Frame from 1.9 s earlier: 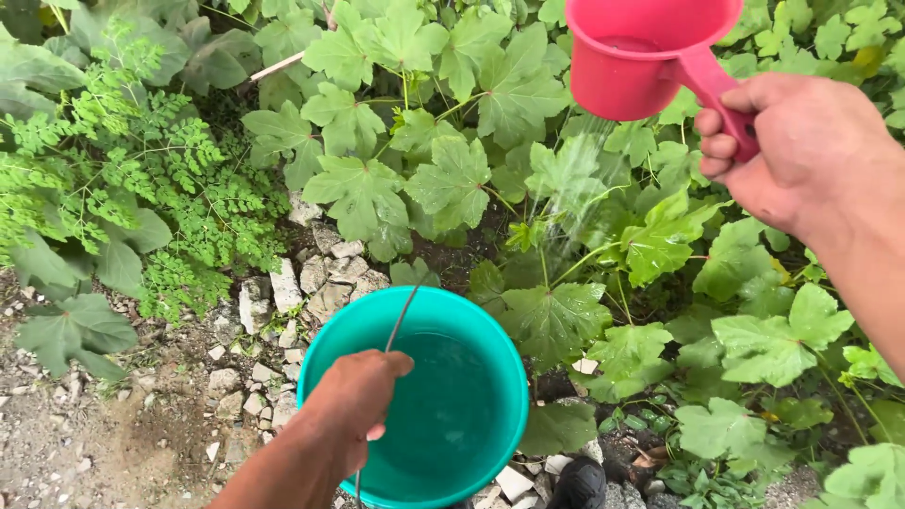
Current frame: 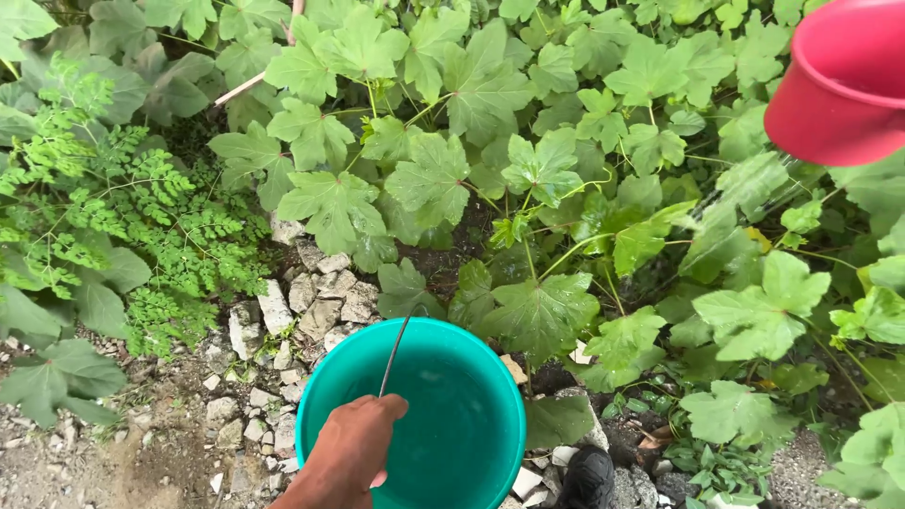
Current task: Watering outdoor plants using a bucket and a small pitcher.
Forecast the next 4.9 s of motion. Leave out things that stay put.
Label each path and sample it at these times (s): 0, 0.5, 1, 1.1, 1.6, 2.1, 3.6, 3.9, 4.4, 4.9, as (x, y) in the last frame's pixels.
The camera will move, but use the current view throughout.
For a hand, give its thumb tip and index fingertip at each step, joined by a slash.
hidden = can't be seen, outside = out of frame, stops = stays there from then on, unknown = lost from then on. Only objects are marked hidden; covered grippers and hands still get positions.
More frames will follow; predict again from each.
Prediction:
teal plastic bucket: (410, 421) (444, 426) (480, 429) (487, 429) (535, 451) (586, 478) outside outside outside outside
red plastic dipper pitcher: hidden hidden hidden (814, 144) (764, 153) (863, 173) outside outside outside outside
left hand: (397, 404)/(398, 427) (434, 412)/(427, 436) (478, 419)/(467, 440) (484, 420)/(472, 441) (540, 438)/(531, 441) (593, 456)/(582, 456) outside outside outside outside

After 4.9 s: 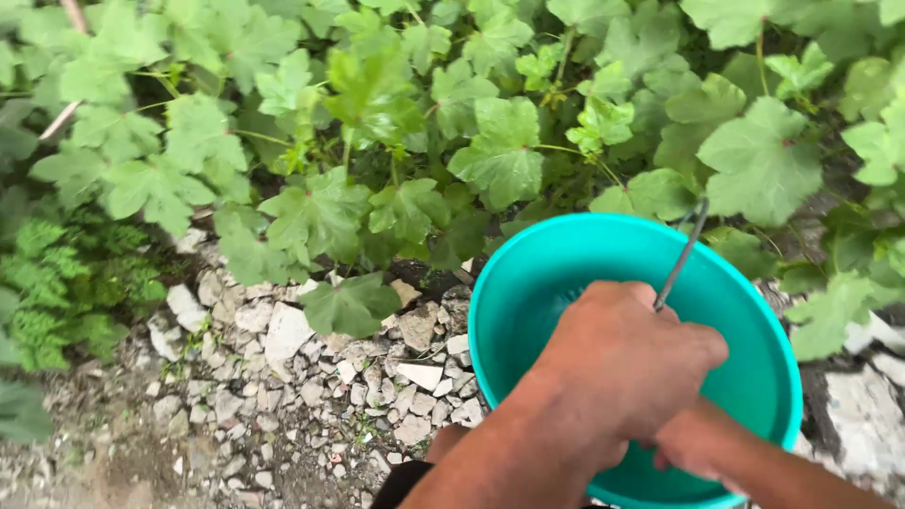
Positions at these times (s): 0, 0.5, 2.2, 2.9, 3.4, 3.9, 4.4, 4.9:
teal plastic bucket: (633, 362) (575, 300) (528, 234) (572, 245) (583, 261) (580, 267) (562, 272) (527, 274)
red plastic dipper pitcher: (554, 324) (533, 284) hidden hidden outside outside outside outside
left hand: (704, 349)/(678, 354) (643, 295)/(626, 292) (546, 234)/(527, 232) (585, 252)/(569, 249) (592, 271)/(572, 272) (591, 280)/(571, 279) (574, 257)/(563, 266) (535, 246)/(517, 262)
right hand: (632, 414)/(631, 421) (640, 356)/(628, 361) unknown

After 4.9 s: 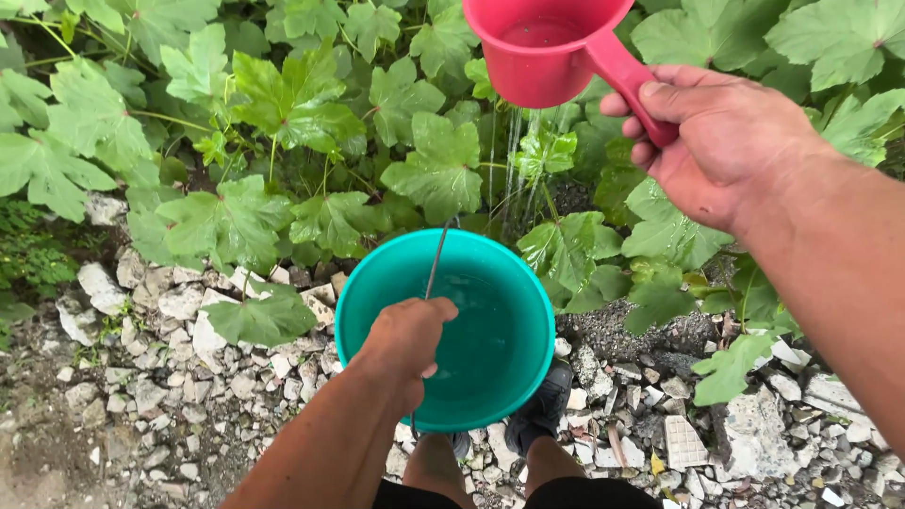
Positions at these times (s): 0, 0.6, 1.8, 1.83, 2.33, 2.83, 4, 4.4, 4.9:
teal plastic bucket: (444, 329) (420, 344) (422, 343) (422, 343) (425, 345) (431, 343) (542, 348) (543, 343) (554, 310)
red plastic dipper pitcher: (544, 28) outside outside outside (629, 53) (501, 258) hidden (502, 296) (680, 208)
left hand: (451, 306)/(438, 311) (423, 323)/(422, 332) (422, 324)/(418, 332) (421, 324)/(419, 332) (422, 327)/(419, 331) (438, 322)/(434, 330) (598, 354)/(570, 369) (599, 337)/(588, 342) (591, 298)/(578, 308)
right hand: (649, 86)/(628, 73) (659, 53)/(633, 45) (852, 23)/(823, 13) (848, 27)/(818, 19) (735, 137)/(706, 130) (623, 306)/(603, 309) unknown

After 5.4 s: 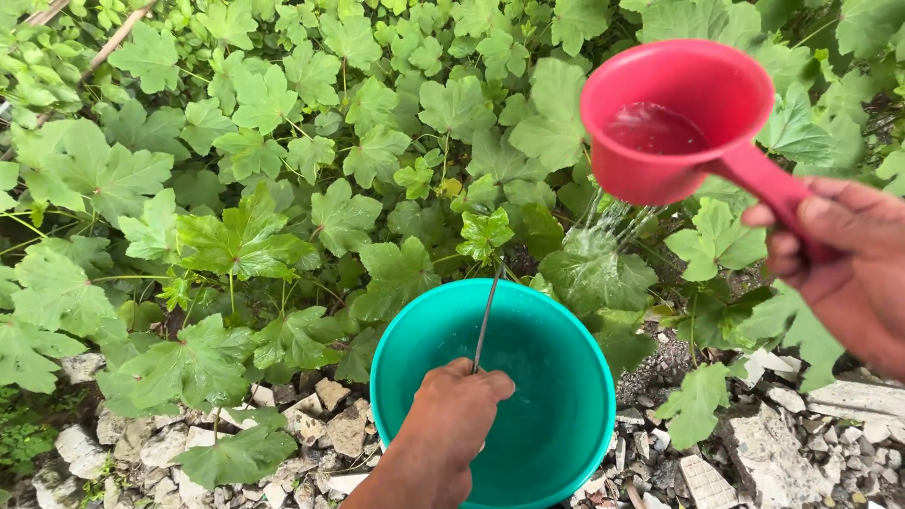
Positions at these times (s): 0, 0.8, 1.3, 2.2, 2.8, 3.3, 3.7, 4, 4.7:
teal plastic bucket: (492, 397) (497, 410) (509, 406) (524, 402) (516, 411) (509, 409) (504, 409) (497, 413) (461, 447)
red plastic dipper pitcher: (670, 120) (686, 126) (696, 130) (683, 85) (794, 66) (812, 72) (742, 98) (634, 128) (496, 128)
left hand: (507, 385)/(499, 392) (509, 408)/(497, 418) (523, 392)/(514, 396) (540, 388)/(531, 390) (528, 405)/(521, 413) (519, 409)/(509, 416) (514, 402)/(509, 408) (507, 407)/(496, 405) (472, 440)/(469, 436)

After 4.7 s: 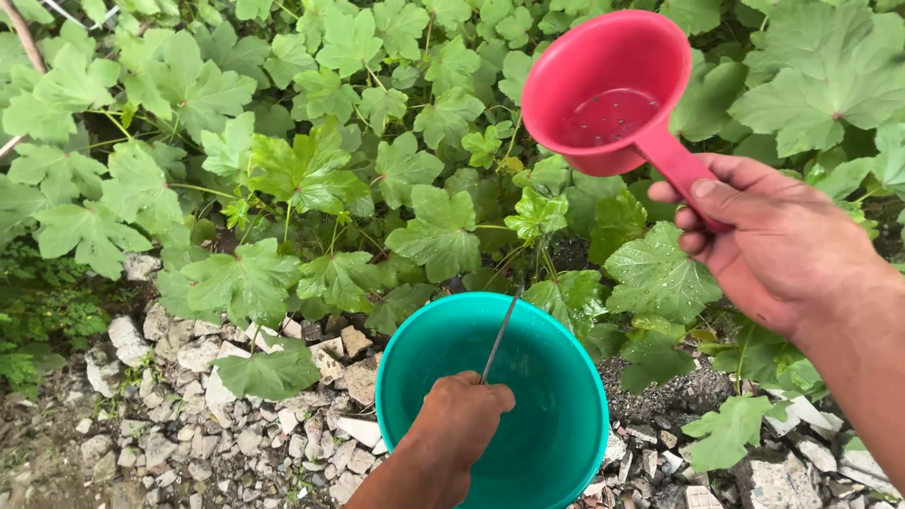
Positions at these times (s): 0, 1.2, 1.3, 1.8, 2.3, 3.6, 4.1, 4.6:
teal plastic bucket: (492, 406) (399, 411) (390, 414) (321, 414) (237, 444) outside outside outside
red plastic dipper pitcher: (605, 93) (472, 390) (468, 394) (451, 386) (414, 388) hidden outside hidden
left hand: (507, 400)/(500, 398) (418, 395)/(428, 391) (412, 397)/(422, 388) (363, 412)/(378, 406) (262, 429)/(281, 430) outside outside outside
right hand: (701, 180)/(679, 169) (548, 426)/(537, 408) (524, 439)/(514, 415) (497, 454)/(479, 417) (460, 438)/(437, 412) outside outside (37, 467)/(52, 464)

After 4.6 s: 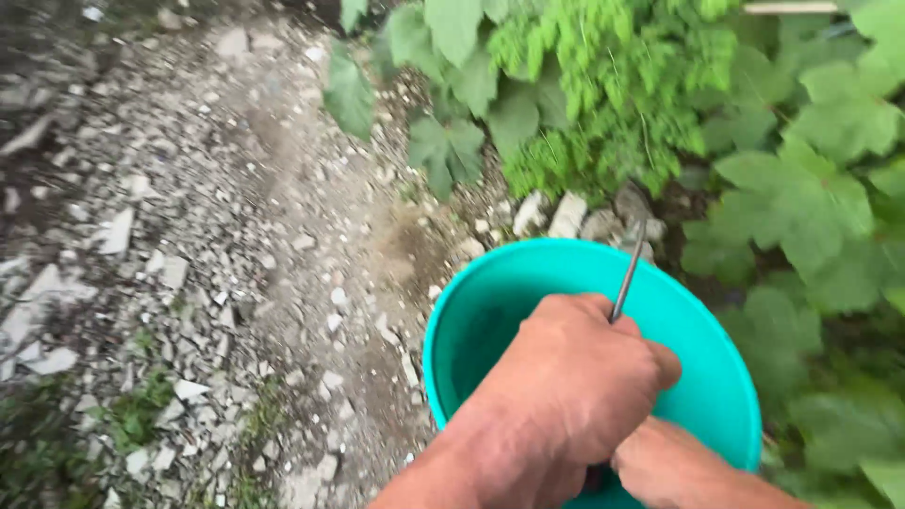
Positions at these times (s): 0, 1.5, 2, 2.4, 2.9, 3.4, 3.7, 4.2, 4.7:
teal plastic bucket: (591, 385) (529, 140) (497, 127) (477, 116) (456, 120) (456, 135) (458, 138) (454, 137) (445, 147)
left hand: (664, 370)/(647, 364) (557, 119)/(556, 134) (521, 97)/(520, 109) (493, 89)/(494, 103) (473, 96)/(473, 112) (470, 108)/(470, 124) (471, 113)/(469, 129) (466, 111)/(461, 122) (453, 125)/(449, 135)
right hand: (622, 439)/(619, 439) outside outside outside outside outside outside outside outside

